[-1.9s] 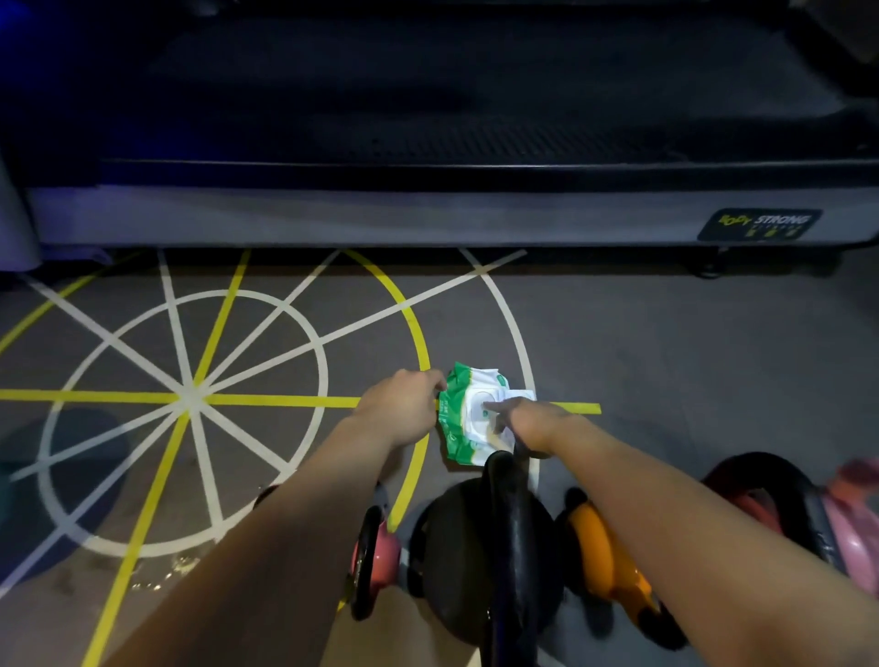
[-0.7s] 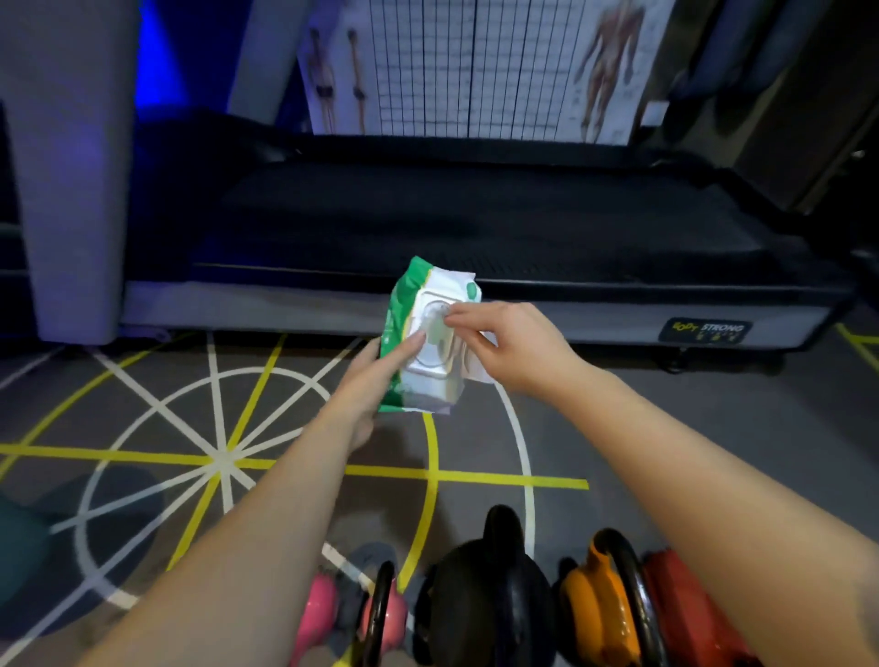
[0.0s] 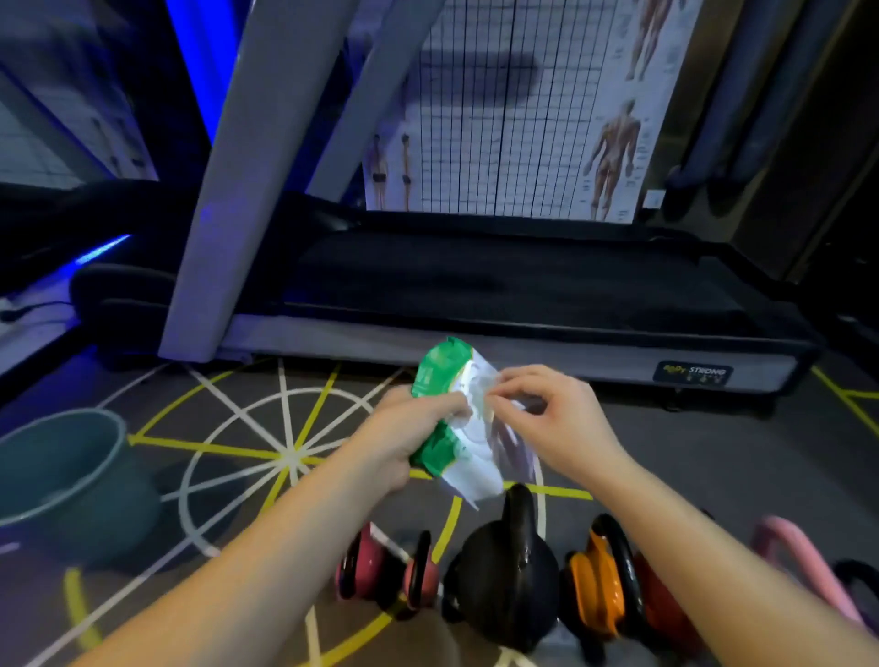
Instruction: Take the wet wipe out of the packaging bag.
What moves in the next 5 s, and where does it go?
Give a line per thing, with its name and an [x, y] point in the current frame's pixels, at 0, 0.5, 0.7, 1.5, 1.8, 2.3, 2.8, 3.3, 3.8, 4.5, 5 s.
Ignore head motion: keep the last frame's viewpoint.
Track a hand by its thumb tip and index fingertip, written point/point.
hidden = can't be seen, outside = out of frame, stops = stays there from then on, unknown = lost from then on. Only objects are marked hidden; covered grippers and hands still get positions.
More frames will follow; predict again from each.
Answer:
green and white wet wipe pack: [460, 417] [422, 414] [417, 411] [457, 418] [445, 428] [444, 426] [431, 412] [439, 417] [442, 422] [444, 426] [449, 412]
white wet wipe: hidden hidden hidden hidden [480, 441] [543, 375] [613, 351] [569, 478] [586, 557] [588, 569] [575, 536]
left hand: [465, 418]/[463, 413] [436, 410]/[431, 403] [424, 384]/[434, 394] [467, 400]/[499, 403] [445, 401]/[476, 407] [432, 404]/[454, 404] [423, 389]/[422, 386] [421, 389]/[446, 395] [424, 393]/[457, 393] [422, 377]/[460, 385] [466, 404]/[457, 395]
right hand: [495, 403]/[488, 396] [452, 405]/[453, 391] [450, 388]/[473, 401] [482, 426]/[486, 435] [484, 432]/[489, 433] [603, 344]/[596, 357] [736, 317]/[699, 304] [589, 361]/[578, 363] [509, 433]/[464, 418] [529, 416]/[474, 410] [517, 400]/[505, 407]

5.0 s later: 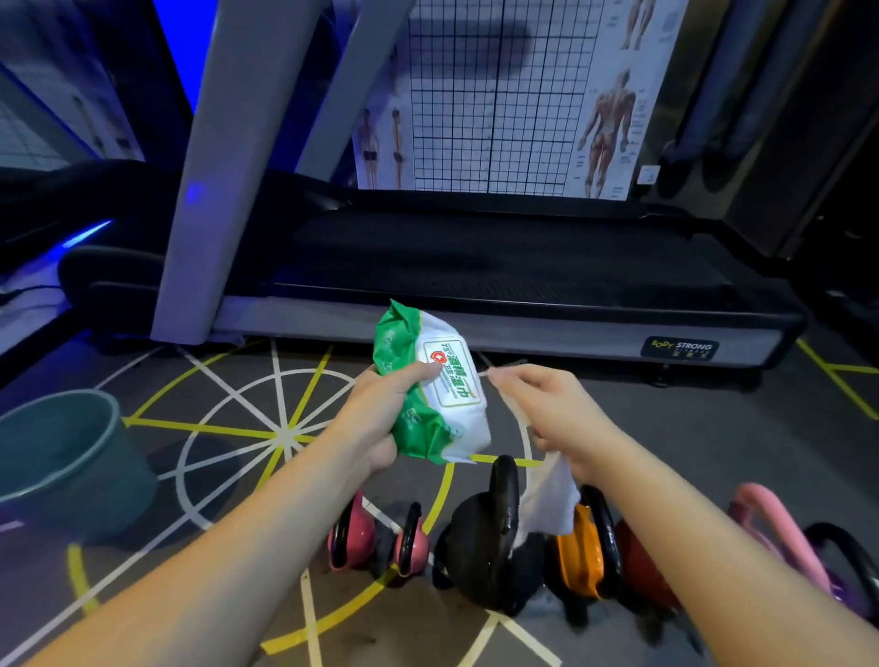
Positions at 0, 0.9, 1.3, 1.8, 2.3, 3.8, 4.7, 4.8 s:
green and white wet wipe pack: [431, 384] [474, 450] stops
white wet wipe: [547, 495] [528, 465] [479, 402] [402, 399] [376, 405] [393, 436] [353, 413] [353, 409]
left hand: [445, 373]/[437, 366] [450, 367]/[440, 371] [497, 373]/[492, 376] [399, 366]/[392, 371] [327, 378]/[333, 358] [349, 421]/[363, 426] [346, 383]/[344, 386] [340, 384]/[331, 380]
right hand: [493, 368]/[483, 375] [497, 379]/[507, 396] [482, 334]/[484, 341] [419, 375]/[416, 385] [390, 366]/[381, 374] [418, 401]/[427, 405] [364, 378]/[374, 415] [366, 386]/[361, 396]

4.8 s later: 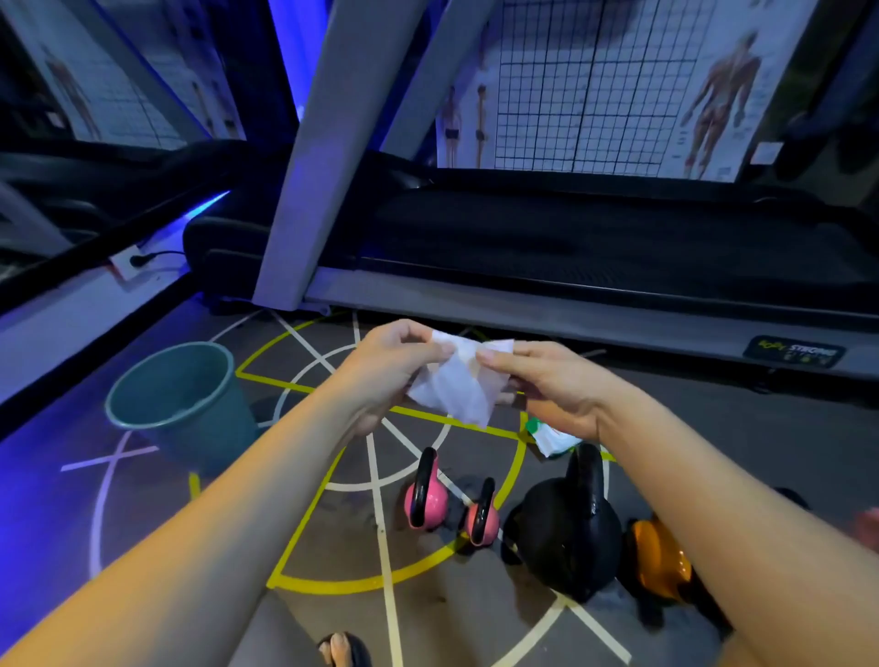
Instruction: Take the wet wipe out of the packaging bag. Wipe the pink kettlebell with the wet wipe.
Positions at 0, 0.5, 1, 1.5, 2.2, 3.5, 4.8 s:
white wet wipe: [463, 377] [480, 373] [477, 387] [465, 394] [481, 438] [453, 552] [415, 575]
larger pink kettlebell with black handle: [426, 495] [426, 495] [426, 495] [426, 495] [426, 495] [385, 566] [385, 573]
left hand: [452, 352]/[443, 348] [433, 365]/[449, 360] [457, 366]/[457, 360] [439, 387]/[435, 381] [424, 528]/[411, 506] [367, 579]/[348, 577] [346, 576]/[349, 559]
right hand: [478, 356]/[470, 365] [535, 371]/[494, 372] [491, 351]/[483, 343] [476, 388]/[477, 401] [491, 442]/[492, 449] [462, 549]/[453, 553] [421, 574]/[408, 565]

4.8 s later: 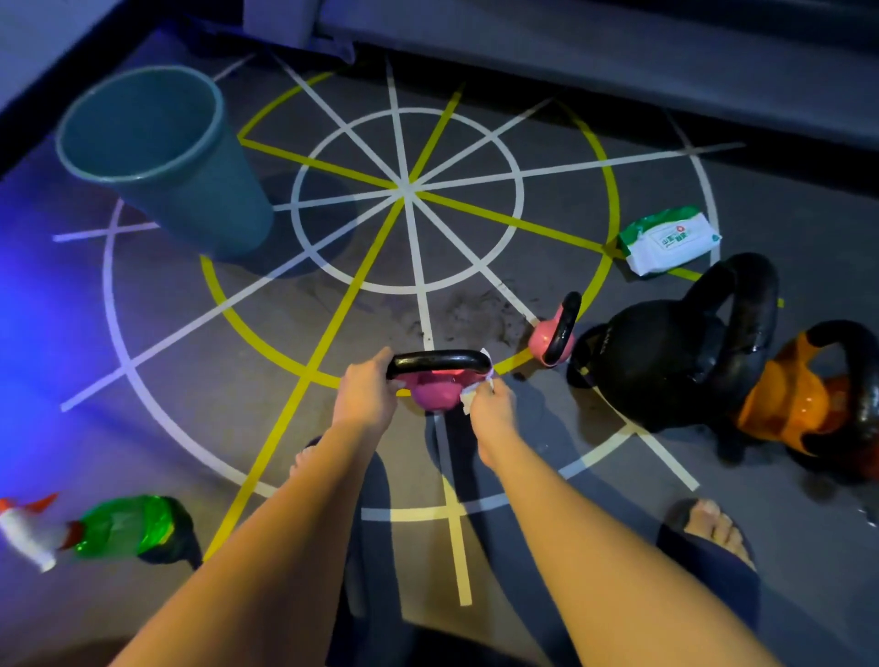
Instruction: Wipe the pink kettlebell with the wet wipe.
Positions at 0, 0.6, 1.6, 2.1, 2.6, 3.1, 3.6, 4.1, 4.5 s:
white wet wipe: [475, 389] [490, 373] [471, 398] [494, 379] [496, 377] [488, 362] [497, 360] [496, 352] [504, 354]
larger pink kettlebell with black handle: [438, 382] [439, 386] [435, 384] [435, 382] [435, 382] [432, 380] [439, 375] [449, 372] [451, 370]
left hand: [394, 382]/[397, 365] [397, 389]/[402, 374] [391, 390]/[406, 361] [393, 389]/[406, 358] [397, 384]/[405, 357] [400, 381]/[406, 353] [404, 378]/[412, 338] [425, 357]/[425, 326] [420, 365]/[425, 337]
right hand: [482, 389]/[466, 378] [488, 402]/[508, 345] [469, 399]/[457, 394] [490, 383]/[491, 342] [497, 378]/[493, 353] [488, 370]/[480, 333] [502, 381]/[496, 333] [510, 387]/[505, 326] [516, 386]/[511, 329]

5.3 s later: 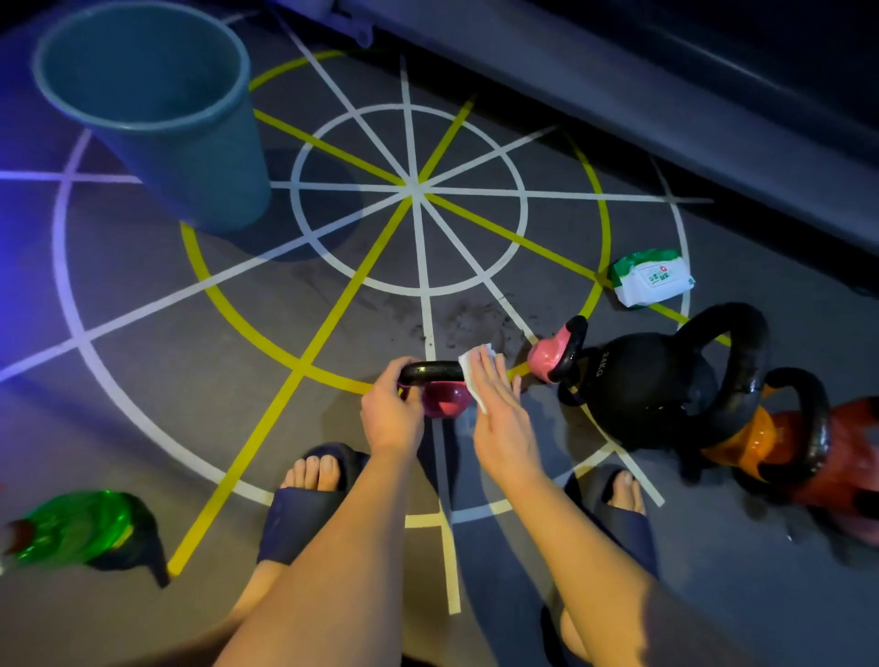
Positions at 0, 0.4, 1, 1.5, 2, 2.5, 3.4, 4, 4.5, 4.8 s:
white wet wipe: [475, 370] [486, 358] [483, 356] [498, 369] [501, 366] [475, 369] [484, 356] [484, 357] [422, 368] [417, 373]
left hand: [414, 392]/[420, 364] [405, 393]/[405, 363] [427, 387]/[424, 357] [429, 387]/[424, 361] [427, 385]/[421, 354] [424, 384]/[414, 352] [423, 384]/[416, 352] [425, 383]/[419, 353] [411, 388]/[390, 341] [416, 405]/[386, 351]
right hand: [490, 407]/[474, 350] [493, 373]/[480, 334] [507, 396]/[491, 333] [488, 412]/[509, 347] [475, 407]/[466, 344] [479, 367]/[472, 354] [507, 389]/[485, 338] [510, 394]/[487, 336] [456, 398]/[404, 353] [453, 386]/[422, 336]

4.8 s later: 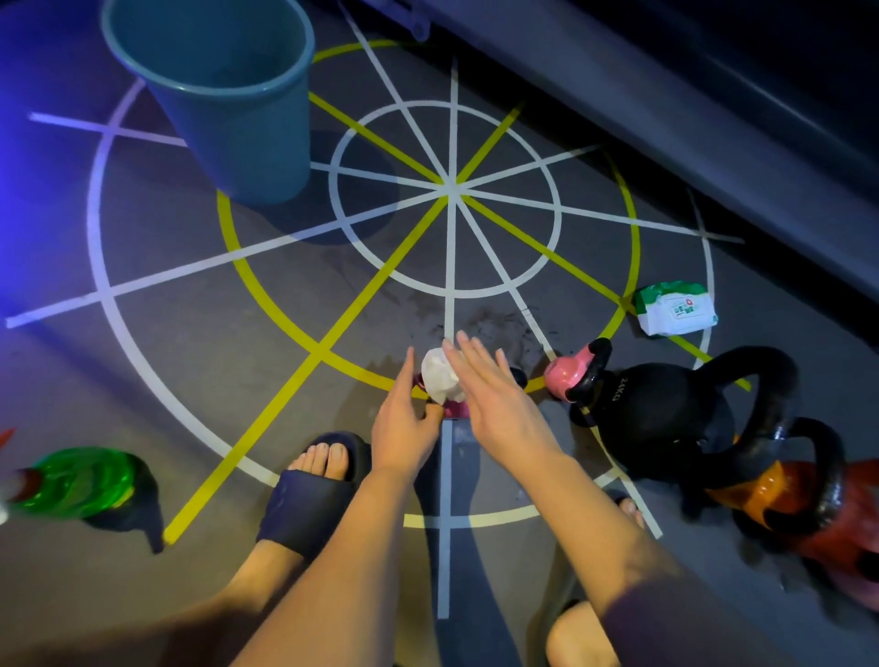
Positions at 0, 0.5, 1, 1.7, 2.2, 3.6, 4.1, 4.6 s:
white wet wipe: [441, 374] [483, 372] [482, 374] [500, 275] [496, 284] [479, 272] [470, 276] [473, 287]
larger pink kettlebell with black handle: [460, 393] [493, 385] [491, 388] [509, 299] [499, 309] stops
left hand: [434, 405]/[410, 348] [484, 376]/[470, 353] [476, 387]/[477, 370] [490, 277]/[489, 263] [479, 310]/[490, 258] [487, 324]/[495, 268] [478, 316]/[480, 255] [477, 307]/[457, 255]
right hand: [475, 392]/[452, 338] [504, 398]/[513, 344] [520, 384]/[506, 368] [553, 285]/[544, 278] [520, 300]/[518, 293] [519, 303]/[528, 295] [520, 301]/[525, 291] [522, 299]/[518, 291]

